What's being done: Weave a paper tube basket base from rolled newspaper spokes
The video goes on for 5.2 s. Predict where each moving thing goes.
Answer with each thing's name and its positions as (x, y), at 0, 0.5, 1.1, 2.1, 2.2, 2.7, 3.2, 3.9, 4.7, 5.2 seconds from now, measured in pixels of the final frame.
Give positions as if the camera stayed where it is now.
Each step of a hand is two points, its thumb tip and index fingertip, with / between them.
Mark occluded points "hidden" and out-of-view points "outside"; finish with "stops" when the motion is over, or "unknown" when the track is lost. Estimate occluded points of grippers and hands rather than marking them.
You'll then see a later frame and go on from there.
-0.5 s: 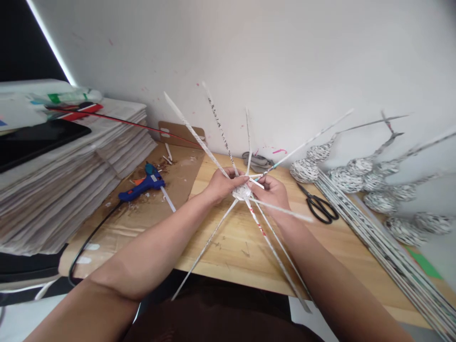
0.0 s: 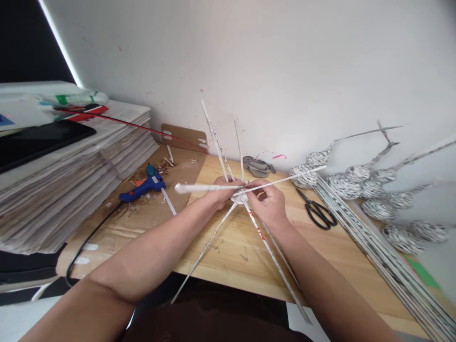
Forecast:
woven paper basket base with spokes: (240, 196) (242, 191) (244, 196) (244, 195) (244, 196) (243, 199) (241, 186) (235, 176) (230, 178) (232, 179)
left hand: (248, 185)/(243, 186) (249, 180)/(242, 180) (254, 183)/(249, 183) (252, 182)/(246, 181) (252, 183)/(247, 182) (254, 187)/(250, 188) (247, 172)/(243, 174) (233, 158)/(233, 156) (235, 169)/(229, 172) (237, 172)/(231, 175)
right hand: (248, 191)/(246, 188) (253, 185)/(251, 185) (253, 191)/(257, 189) (252, 184)/(253, 184) (252, 184)/(256, 186) (251, 187)/(255, 189) (250, 187)/(244, 197) (239, 218)/(227, 207) (251, 203)/(252, 227) (235, 243)/(235, 249)

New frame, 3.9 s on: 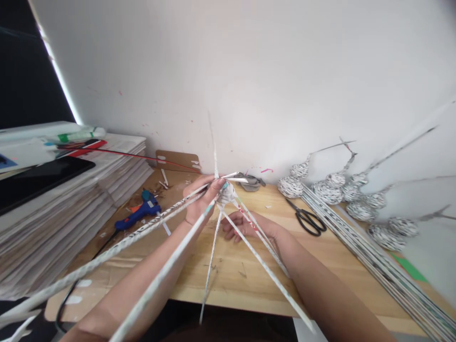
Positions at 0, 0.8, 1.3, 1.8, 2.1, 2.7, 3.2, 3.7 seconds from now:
single rolled newspaper tube: hidden hidden hidden hidden hidden (450, 173) (330, 175) (318, 170)
left hand: (223, 179)/(223, 177) (227, 187)/(221, 189) (229, 189)/(224, 192) (229, 190)/(222, 191) (229, 191)/(221, 192) (231, 193)/(225, 193) (234, 192)/(229, 196) (235, 192)/(229, 197)
right hand: (234, 234)/(222, 224) (243, 217)/(246, 241) (230, 258)/(233, 265) (381, 256)/(381, 259) (398, 273)/(400, 277) (423, 242)/(429, 251) (327, 170)/(323, 171) (310, 168)/(308, 169)

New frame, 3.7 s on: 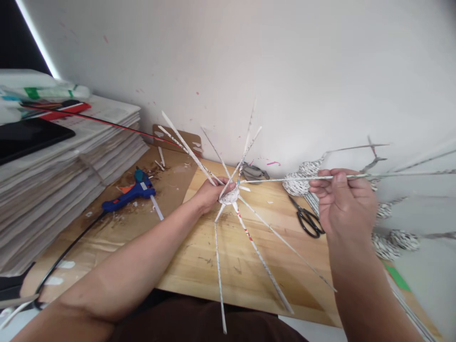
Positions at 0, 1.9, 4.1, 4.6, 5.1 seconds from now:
blue hot glue gun: (136, 192) (136, 192) (133, 192) (127, 162) (269, 134)
single rolled newspaper tube: (346, 177) (329, 180) (330, 231) stops
right hand: (338, 172)/(332, 173) (305, 180)/(298, 182) (101, 208)/(108, 199) (108, 179)/(109, 182) (238, 190)/(236, 169)

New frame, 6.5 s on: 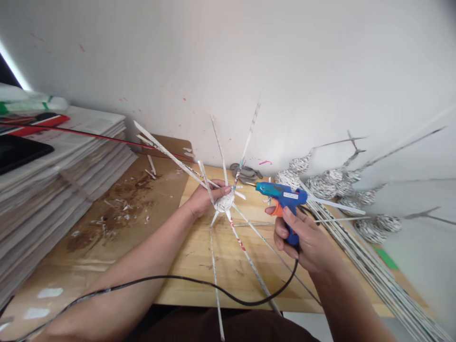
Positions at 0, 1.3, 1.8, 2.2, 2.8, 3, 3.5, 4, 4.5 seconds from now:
blue hot glue gun: (286, 199) (285, 202) (284, 201) (285, 201) (286, 201) (282, 198) (285, 192) (294, 190) (299, 194)
right hand: (284, 208)/(270, 211) (274, 212)/(272, 216) (273, 213)/(271, 217) (272, 212)/(273, 224) (272, 213)/(270, 215) (280, 208)/(269, 212) (290, 224)/(275, 200) (291, 206)/(286, 201) (290, 207)/(283, 200)

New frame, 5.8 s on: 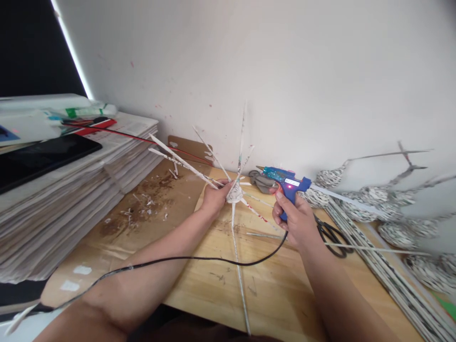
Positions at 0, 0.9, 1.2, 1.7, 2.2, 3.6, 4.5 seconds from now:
right hand: (276, 191)/(271, 191) (273, 193)/(269, 195) (271, 194)/(267, 197) (275, 193)/(270, 198) (275, 193)/(271, 198) (276, 192)/(275, 199) (277, 193)/(277, 201)

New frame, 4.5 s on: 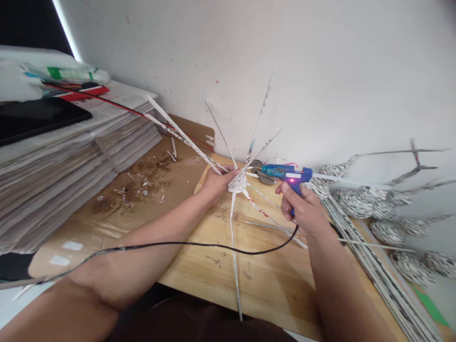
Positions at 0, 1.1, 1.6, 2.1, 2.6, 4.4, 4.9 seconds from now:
blue hot glue gun: (291, 176) (291, 176) (291, 176) (292, 177) (291, 177) (299, 175) (189, 161)
right hand: (282, 182)/(279, 191) (282, 183)/(282, 194) (282, 183)/(283, 195) (282, 183)/(285, 195) (281, 184)/(287, 198) (291, 182)/(289, 187) (202, 156)/(174, 171)

